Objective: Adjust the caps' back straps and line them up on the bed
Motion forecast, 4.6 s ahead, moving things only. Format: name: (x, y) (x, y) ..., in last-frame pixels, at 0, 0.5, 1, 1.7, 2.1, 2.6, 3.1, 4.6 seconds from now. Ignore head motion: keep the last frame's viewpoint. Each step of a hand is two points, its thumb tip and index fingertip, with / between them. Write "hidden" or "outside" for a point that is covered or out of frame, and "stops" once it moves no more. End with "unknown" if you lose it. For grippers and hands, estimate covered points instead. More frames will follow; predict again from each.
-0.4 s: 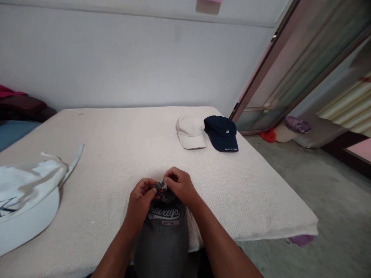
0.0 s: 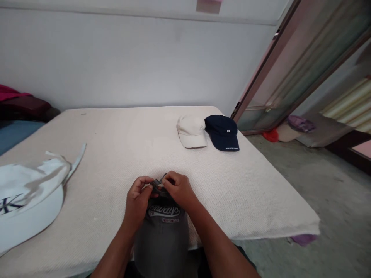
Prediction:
left hand: (154, 184)/(154, 181) (157, 185)/(158, 181) (160, 191)/(163, 187) (159, 192)/(159, 190) (158, 192)/(158, 192) (157, 191)/(156, 193) (159, 194)/(159, 191) (158, 191)/(156, 188)
right hand: (166, 180)/(166, 186) (165, 185)/(165, 188) (167, 186)/(167, 188) (164, 188)/(164, 191) stops

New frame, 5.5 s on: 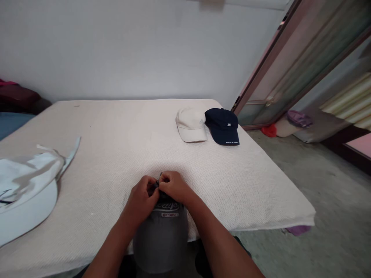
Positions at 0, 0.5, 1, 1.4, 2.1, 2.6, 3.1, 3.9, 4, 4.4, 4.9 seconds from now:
left hand: (158, 188)/(157, 184) (158, 187)/(156, 186) (157, 188)/(155, 188) (154, 188)/(154, 189) (152, 188)/(151, 192) (154, 190)/(153, 193) (155, 189)/(153, 192) (155, 186)/(151, 182) (155, 185)/(149, 184) (153, 184)/(150, 185) (155, 184)/(154, 188)
right hand: (162, 185)/(162, 187) (161, 186)/(161, 188) (161, 186)/(161, 188) (161, 186)/(161, 189) (163, 182)/(162, 184) (162, 189)/(161, 190) (162, 189)/(162, 191) (166, 182)/(162, 179) (165, 185)/(158, 177) (164, 185)/(157, 183) (162, 187)/(157, 184)

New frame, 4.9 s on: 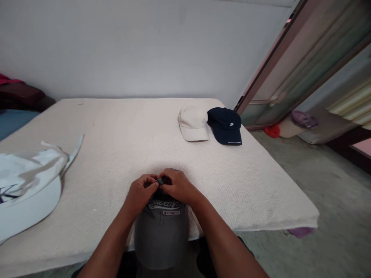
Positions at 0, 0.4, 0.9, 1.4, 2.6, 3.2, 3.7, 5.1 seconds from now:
left hand: (157, 182)/(155, 186) (158, 182)/(157, 185) (157, 182)/(157, 185) (155, 182)/(153, 187) (158, 178)/(161, 177) (160, 184)/(164, 183) (158, 181)/(157, 180) (163, 185)/(160, 178)
right hand: (163, 185)/(159, 182) (163, 187)/(157, 180) (161, 187)/(155, 180) (160, 185)/(156, 181) (165, 175)/(161, 169) (168, 179)/(164, 183) (170, 187)/(169, 186) (165, 181)/(165, 183)

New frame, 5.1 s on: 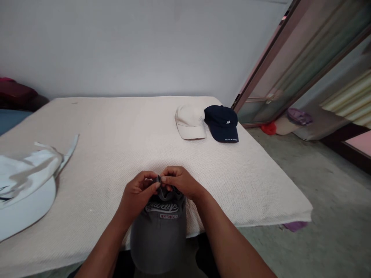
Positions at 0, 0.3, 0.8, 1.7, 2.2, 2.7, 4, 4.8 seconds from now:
left hand: (159, 184)/(157, 177) (158, 183)/(154, 177) (156, 185)/(155, 181) (154, 186)/(152, 183) (153, 183)/(152, 181) (156, 181)/(153, 183) (153, 184)/(151, 187) (157, 185)/(157, 187)
right hand: (162, 179)/(162, 182) (160, 179)/(161, 181) (160, 182)/(160, 183) (160, 187)/(153, 180) (161, 185)/(158, 180) (163, 182)/(161, 178) (159, 188)/(151, 183) (159, 188)/(152, 183)

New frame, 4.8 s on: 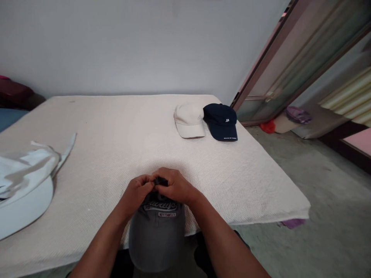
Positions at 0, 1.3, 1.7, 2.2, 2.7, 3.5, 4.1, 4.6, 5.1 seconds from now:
gray cap with Always lettering: (158, 219) (158, 220) (161, 215) (160, 199) (147, 181) (145, 171) (156, 103) (161, 119) (160, 120)
left hand: (156, 184)/(155, 186) (144, 169)/(146, 177) (155, 187)/(157, 186) (135, 197)/(135, 186) (120, 170)/(118, 166) (113, 167)/(121, 163) (119, 171)/(124, 166) (116, 175)/(118, 171) (56, 200)/(47, 201)
right hand: (158, 187)/(150, 182) (168, 173)/(165, 166) (181, 158)/(181, 154) (179, 157)/(177, 155) (188, 158)/(182, 164) (172, 172)/(165, 164) (167, 113)/(168, 111) (171, 128)/(171, 130) (162, 147)/(164, 147)

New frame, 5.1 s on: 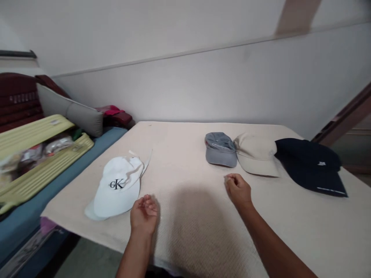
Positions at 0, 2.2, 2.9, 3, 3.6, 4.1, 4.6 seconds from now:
white CK cap: (119, 185) (202, 243) outside (225, 270) (214, 258) (220, 265) (215, 271)
left hand: (148, 199)/(144, 198) (197, 213)/(200, 217) (223, 249)/(222, 239) (221, 230)/(223, 222) (211, 214)/(211, 208) (211, 216)/(213, 215) (212, 216)/(214, 215)
right hand: (227, 177)/(228, 177) (266, 241)/(245, 224) (318, 264)/(306, 253) (302, 245)/(291, 238) (262, 210)/(259, 207) (268, 198)/(263, 198) (243, 218)/(238, 224)

